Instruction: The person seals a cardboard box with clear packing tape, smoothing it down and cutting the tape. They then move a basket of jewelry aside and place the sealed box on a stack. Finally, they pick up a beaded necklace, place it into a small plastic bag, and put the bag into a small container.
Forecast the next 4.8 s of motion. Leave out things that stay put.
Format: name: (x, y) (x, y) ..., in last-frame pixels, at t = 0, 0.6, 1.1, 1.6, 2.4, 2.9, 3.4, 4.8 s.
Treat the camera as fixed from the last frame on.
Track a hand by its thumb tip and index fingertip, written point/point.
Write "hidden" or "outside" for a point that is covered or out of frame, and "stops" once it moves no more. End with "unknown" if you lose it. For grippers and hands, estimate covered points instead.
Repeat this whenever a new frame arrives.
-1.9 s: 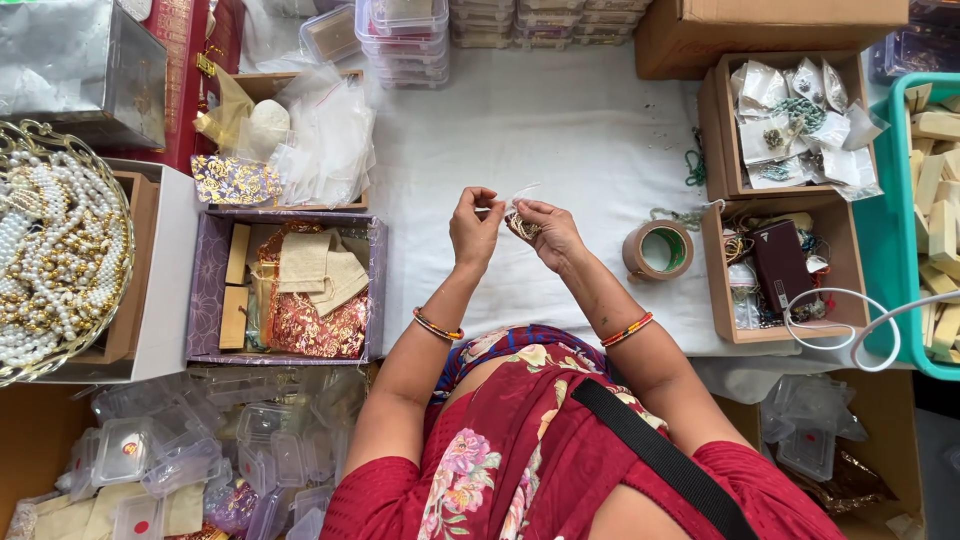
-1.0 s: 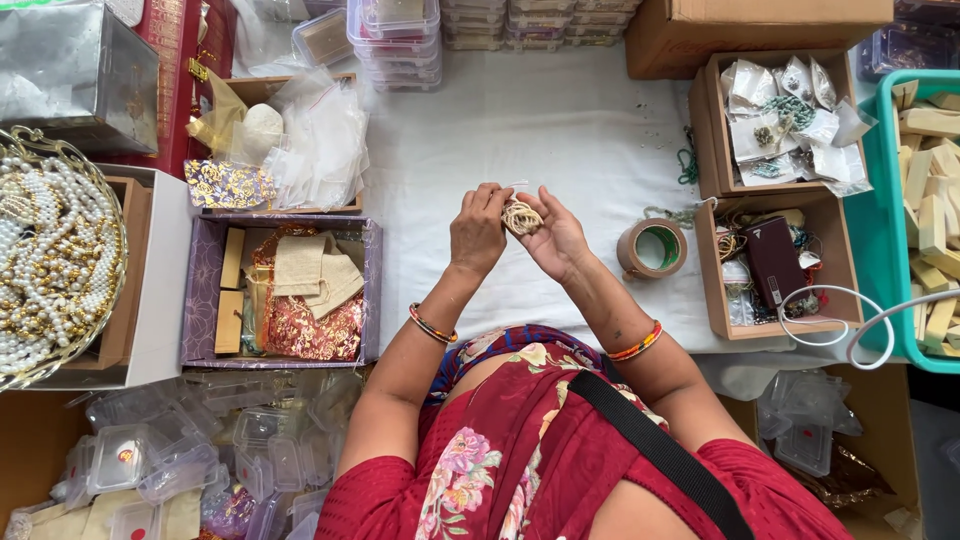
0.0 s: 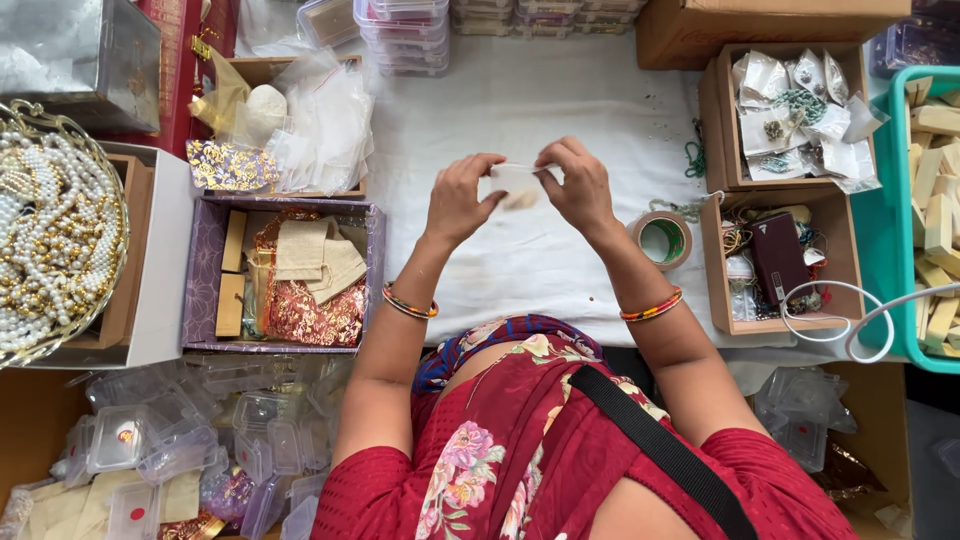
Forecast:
cream and brown beaded necklace: (519, 199) (530, 207) (527, 233) (548, 218) (513, 222) hidden hidden hidden
small clear plastic bag: (514, 186) (527, 208) (524, 231) (552, 209) (510, 217) (519, 218) (527, 220) hidden
beige cloth drawstring pouch: (300, 249) (297, 242) (335, 202) (474, 188) (504, 184) (512, 181) stops
left hand: (509, 201)/(501, 161) (327, 243)/(296, 243) (311, 203)/(299, 194) (474, 226)/(473, 205) (501, 211)/(507, 195) (520, 218)/(533, 203) (515, 213)/(529, 196) (508, 181)/(514, 180)
right hand: (536, 174)/(540, 168) (538, 212)/(545, 193) (539, 231)/(546, 217) (554, 216)/(564, 188) (514, 213)/(517, 209) (529, 205)/(543, 196) (525, 200)/(541, 195) (515, 209)/(518, 190)

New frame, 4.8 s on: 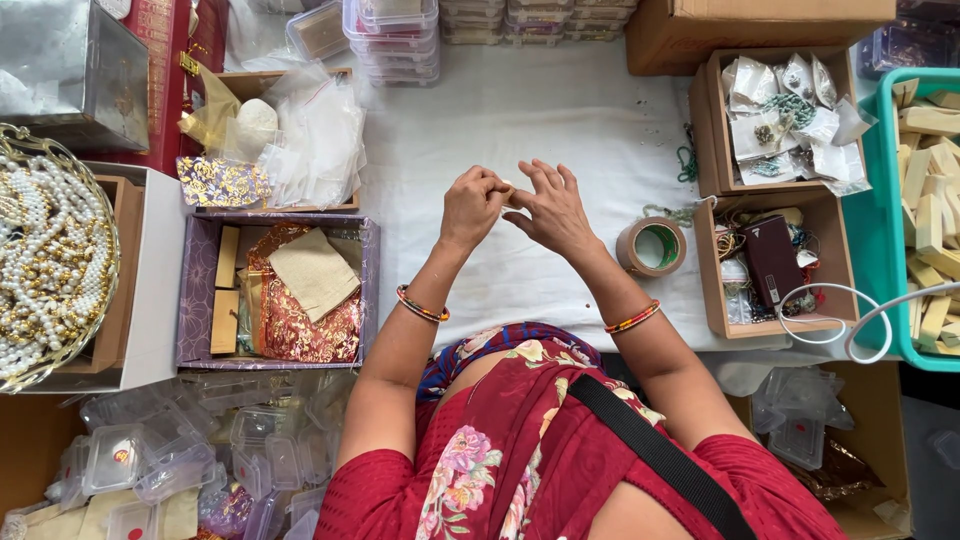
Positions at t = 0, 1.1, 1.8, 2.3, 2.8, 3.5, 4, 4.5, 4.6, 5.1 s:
beige cloth drawstring pouch: (506, 192) (512, 213) (573, 213) (544, 218) (548, 219) (568, 181) (517, 200) (508, 207) stops
left hand: (500, 189)/(506, 188) (518, 190)/(509, 161) (97, 458)/(56, 529) (263, 450)/(249, 461) unknown
right hand: (508, 217)/(511, 198) (518, 206)/(521, 175) (582, 210)/(588, 202) (555, 213)/(558, 205) (559, 215)/(562, 208) (587, 188)/(592, 178) (539, 202)/(540, 185) (525, 213)/(521, 199) (525, 209)/(529, 193) (536, 198)/(537, 193)

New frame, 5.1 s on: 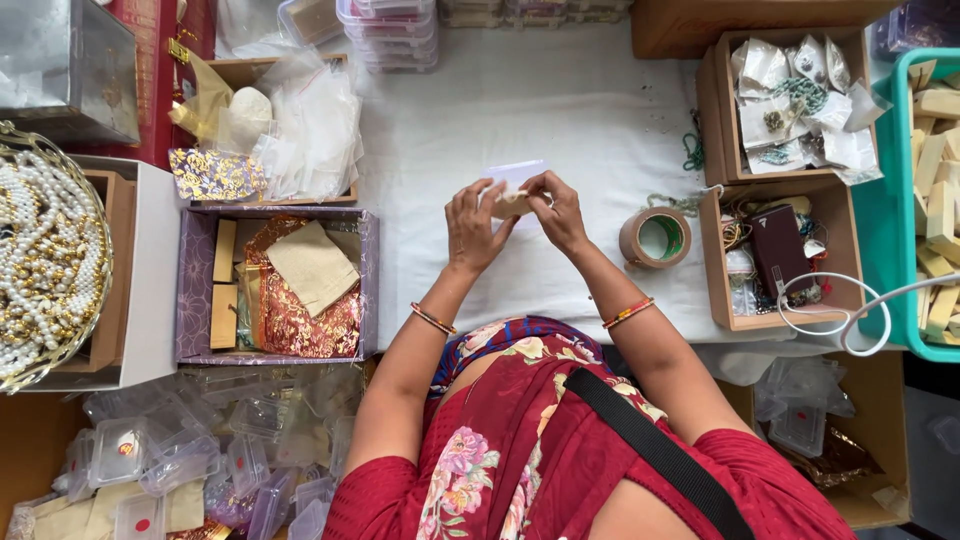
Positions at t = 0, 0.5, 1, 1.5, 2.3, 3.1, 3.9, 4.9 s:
small clear plastic container with lid: (514, 192) (514, 192) (514, 192) (514, 192) (514, 192) (514, 192) (514, 192) (514, 216)
left hand: (512, 219)/(497, 180) (508, 200)/(506, 193) (500, 201)/(502, 195) (496, 208)/(503, 203) (502, 224)/(512, 191) (505, 199)/(506, 193) (510, 221)/(505, 205) (498, 206)/(515, 182)
right hand: (533, 193)/(534, 188) (535, 208)/(532, 187) (530, 205)/(526, 182) (536, 214)/(522, 203) (523, 214)/(518, 205) (524, 221)/(519, 199) (522, 222)/(517, 202) (517, 200)/(522, 166)

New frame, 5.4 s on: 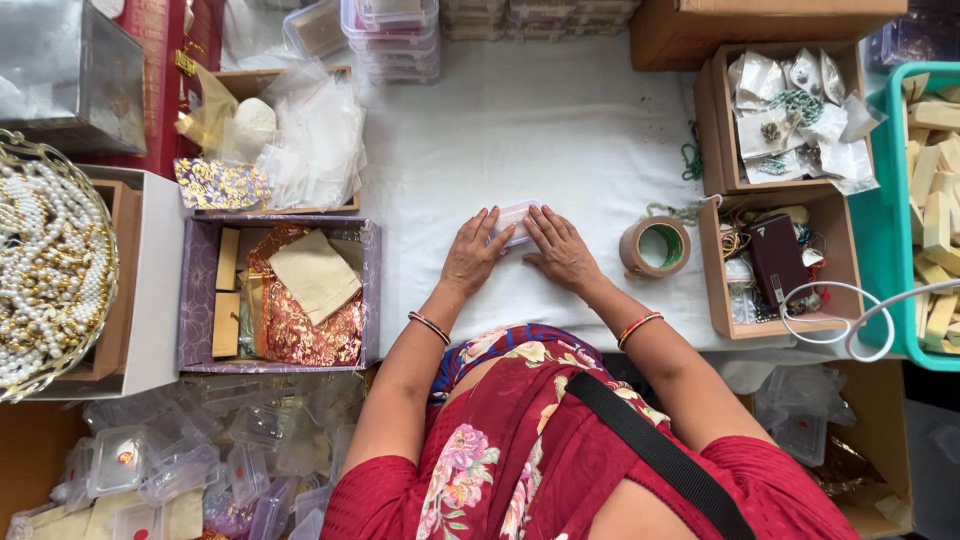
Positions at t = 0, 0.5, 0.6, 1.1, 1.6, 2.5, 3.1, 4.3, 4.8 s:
beige cloth drawstring pouch: (516, 228) (506, 254) (505, 253) outside hidden hidden hidden hidden hidden
small clear plastic container with lid: (516, 226) (506, 252) (505, 251) outside outside hidden hidden hidden hidden
left hand: (505, 251)/(512, 224) (493, 240)/(497, 227) (491, 241)/(495, 233) (481, 259)/(469, 227) (474, 251)/(466, 234) (476, 253)/(468, 233) (473, 252)/(467, 235) (486, 281)/(477, 263) (486, 281)/(477, 264)
right hand: (524, 258)/(525, 216) (524, 242)/(518, 222) (522, 241)/(516, 225) outside outside (640, 170)/(644, 164) (720, 240)/(723, 236) (688, 224)/(702, 222) (728, 221)/(740, 213)

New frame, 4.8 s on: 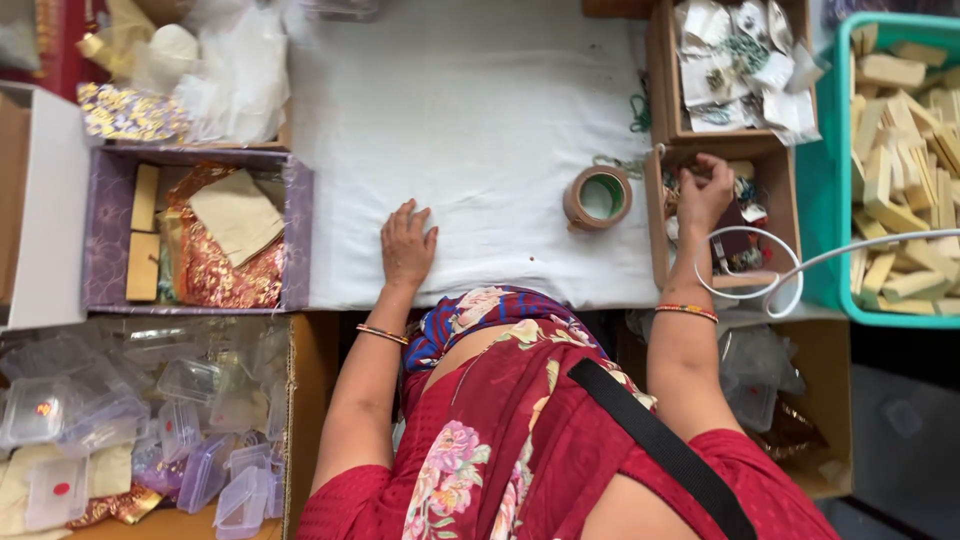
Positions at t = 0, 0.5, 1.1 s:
left hand: (436, 229)/(426, 210) (438, 201)/(430, 187) (450, 203)/(445, 188)
right hand: (685, 168)/(698, 160) (687, 203)/(696, 194) (739, 180)/(754, 178)

